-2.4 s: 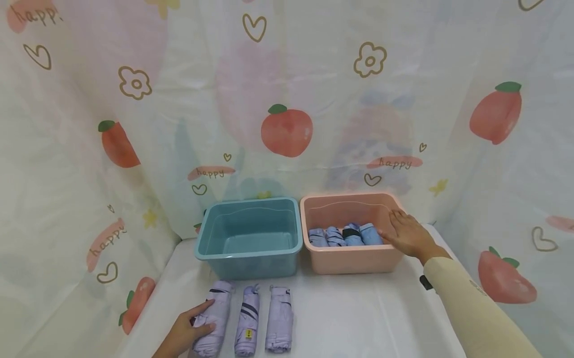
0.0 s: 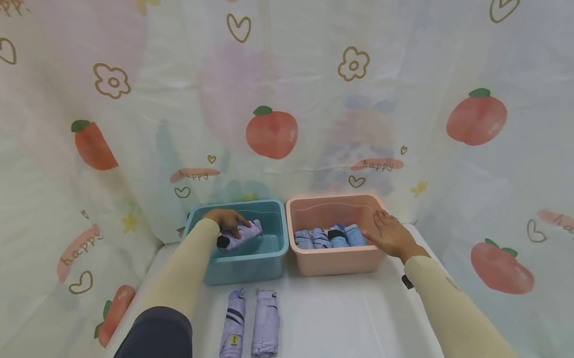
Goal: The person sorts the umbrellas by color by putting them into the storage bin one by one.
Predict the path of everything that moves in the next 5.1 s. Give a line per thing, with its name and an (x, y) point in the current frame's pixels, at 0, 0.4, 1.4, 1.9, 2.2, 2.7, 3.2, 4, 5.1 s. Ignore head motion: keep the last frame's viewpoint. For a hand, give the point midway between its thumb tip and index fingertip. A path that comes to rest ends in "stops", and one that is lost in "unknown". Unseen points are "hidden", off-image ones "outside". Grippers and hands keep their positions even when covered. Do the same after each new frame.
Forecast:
folded lavender umbrella with dark stripes: (241, 235) (256, 239) (264, 243) (269, 242) (273, 242) (266, 243) stops
left hand: (257, 232) (268, 236) (275, 245) (283, 245) (286, 249) (282, 233) (267, 230) (231, 261) (247, 317)

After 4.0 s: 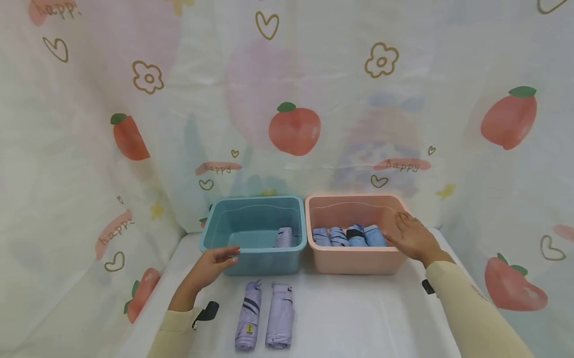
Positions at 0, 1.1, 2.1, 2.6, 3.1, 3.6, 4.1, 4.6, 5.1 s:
folded lavender umbrella with yellow tag: (249, 315) (249, 315) (253, 318) (235, 306) (226, 266) (236, 225) (246, 226) (255, 237) (265, 239)
left hand: (250, 254) (263, 309) (271, 312) (254, 304) (245, 268) (253, 228) (262, 229) (271, 238) (279, 243)

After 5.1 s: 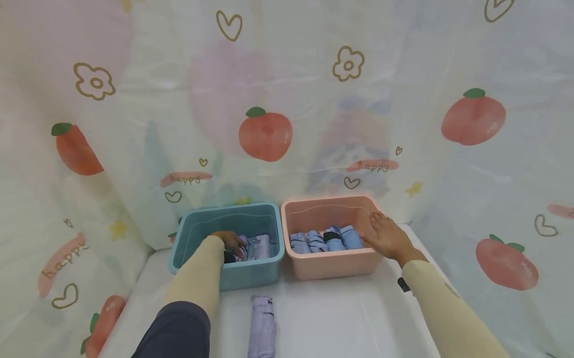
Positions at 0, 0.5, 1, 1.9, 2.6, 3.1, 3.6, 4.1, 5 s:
folded lavender umbrella: (263, 328) (263, 328) (263, 328) (263, 328) (263, 328) (263, 328) (262, 329) (270, 328) (230, 299)
left hand: (256, 252) (253, 249) (261, 249) (253, 231) (250, 271) (262, 310) (278, 321) (286, 324) (251, 296)

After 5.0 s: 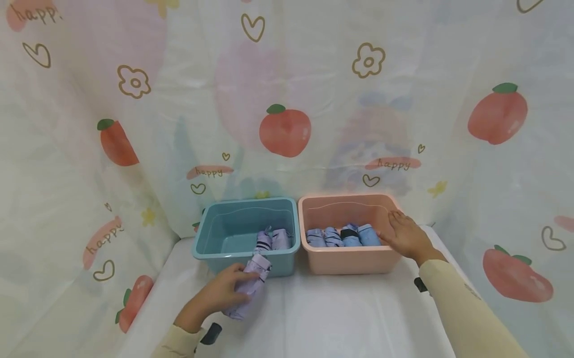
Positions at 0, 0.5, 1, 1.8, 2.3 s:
folded lavender umbrella: (248, 286) (232, 244) (231, 225) (238, 238) (244, 241)
left hand: (268, 286) (250, 246) (250, 226) (253, 238) (254, 245)

